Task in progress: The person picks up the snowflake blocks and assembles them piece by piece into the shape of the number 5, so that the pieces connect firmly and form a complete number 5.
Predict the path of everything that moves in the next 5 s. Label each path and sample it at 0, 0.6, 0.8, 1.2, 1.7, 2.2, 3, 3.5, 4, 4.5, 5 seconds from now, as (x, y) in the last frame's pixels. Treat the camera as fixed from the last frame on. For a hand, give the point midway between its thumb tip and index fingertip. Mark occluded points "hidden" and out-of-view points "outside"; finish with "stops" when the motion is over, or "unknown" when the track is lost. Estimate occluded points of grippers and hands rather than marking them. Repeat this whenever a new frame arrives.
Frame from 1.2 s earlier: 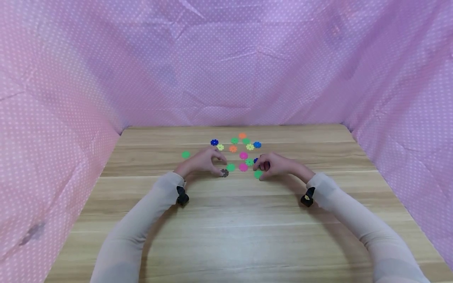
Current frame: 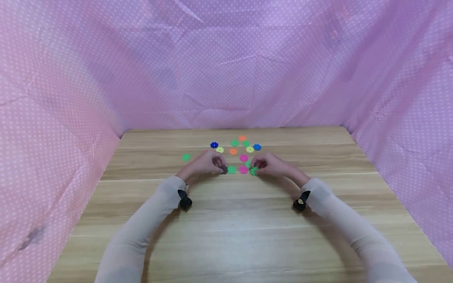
brown snowflake block: (224, 170) (226, 151) (230, 144) (233, 138) (233, 136) (232, 135) (234, 136) (234, 136) (232, 139) (225, 136) (223, 134)
green snowflake block: (254, 171) (246, 155) (242, 144) (242, 134) (241, 132) (238, 132) (240, 134) (240, 133) (238, 136) (230, 134) (229, 130)
left hand: (221, 171) (224, 149) (228, 142) (231, 135) (231, 133) (229, 133) (232, 133) (231, 132) (231, 136) (225, 134) (223, 131)
right hand: (252, 172) (245, 153) (242, 143) (242, 133) (242, 132) (240, 133) (241, 133) (240, 133) (237, 137) (233, 150) (228, 165)

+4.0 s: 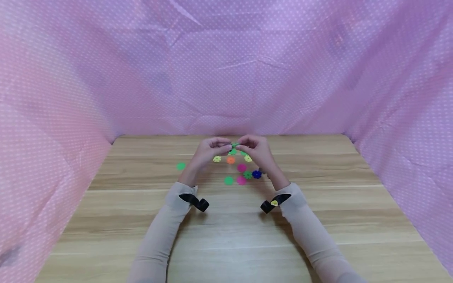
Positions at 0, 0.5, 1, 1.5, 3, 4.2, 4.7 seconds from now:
brown snowflake block: (230, 147) (222, 144) (220, 142) (221, 143) (223, 147) (226, 150) hidden
green snowflake block: (236, 145) (228, 142) (227, 138) (227, 140) (230, 144) (232, 148) (232, 147)
green snowflake block: (229, 181) (229, 181) (229, 181) (227, 179) (238, 152) (239, 146) (238, 144)
left hand: (229, 144) (222, 141) (221, 138) (222, 139) (224, 144) (227, 147) (228, 147)
right hand: (235, 145) (231, 159) (226, 175) (224, 181) (240, 149) (239, 144) (238, 143)

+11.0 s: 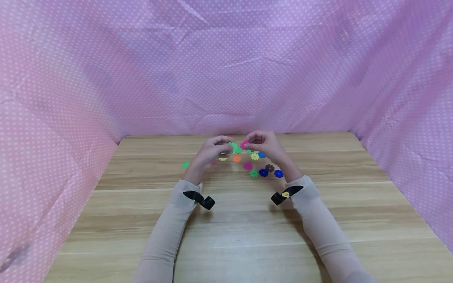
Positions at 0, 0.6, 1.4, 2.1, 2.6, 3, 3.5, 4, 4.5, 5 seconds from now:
pink snowflake block: (245, 145) (241, 143) (242, 142) (241, 142) (239, 142) (239, 143) (235, 143) stops
right hand: (242, 145) (239, 144) (241, 142) (240, 142) (239, 143) (240, 143) (250, 158) (253, 173) (250, 176) (250, 176)

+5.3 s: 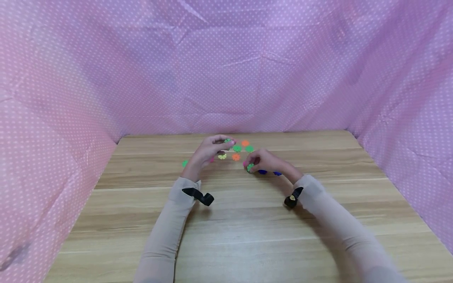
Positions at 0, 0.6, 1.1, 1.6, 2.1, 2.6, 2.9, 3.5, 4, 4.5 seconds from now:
green snowflake block: (228, 141) (226, 139) (227, 140) (227, 140) (228, 141) (228, 141) (228, 140) (228, 141) (232, 152) (232, 153)
green snowflake block: (250, 167) (243, 142) (242, 137) (242, 138) (242, 140) (242, 140) (242, 139) (242, 140) stops
right hand: (246, 170) (243, 139) (242, 133) (241, 134) stops

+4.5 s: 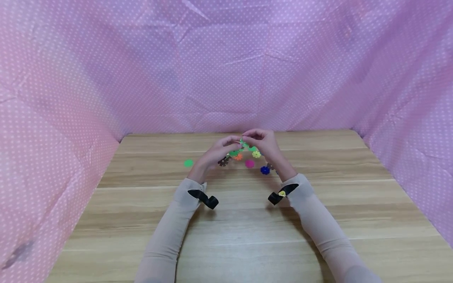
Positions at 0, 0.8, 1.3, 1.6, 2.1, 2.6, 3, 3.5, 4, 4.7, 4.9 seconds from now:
brown snowflake block: (223, 162) (220, 155) (223, 153) (223, 153) (223, 153) (223, 152) (222, 151) (223, 150) (225, 149) (225, 145) (226, 145)
green snowflake block: (229, 157) (225, 149) (226, 147) (226, 146) (226, 147) (225, 146) (223, 145) (224, 143) (225, 143) stops
green snowflake block: (234, 153) (229, 144) (229, 141) (229, 140) (229, 141) (227, 140) (224, 138) (225, 137) (226, 136) stops
pink snowflake block: (239, 148) (233, 138) (232, 134) (231, 133) (231, 134) (230, 133) (225, 131) (225, 130) (225, 129) stops
green snowflake block: (243, 143) (236, 131) (233, 127) (232, 126) (232, 127) (230, 126) (226, 124) (225, 123) (225, 122) stops
pink snowflake block: (250, 164) (250, 164) (250, 164) (250, 164) (251, 165) (242, 155) (238, 150) (235, 148) (233, 147) stops
left hand: (241, 143) (232, 133) (229, 129) (229, 128) (228, 128) (226, 127) stops
right hand: (243, 137) (249, 158) (248, 166) (248, 167) (249, 166) (241, 154) (237, 150) (232, 148) (231, 148) (227, 148) (227, 149)

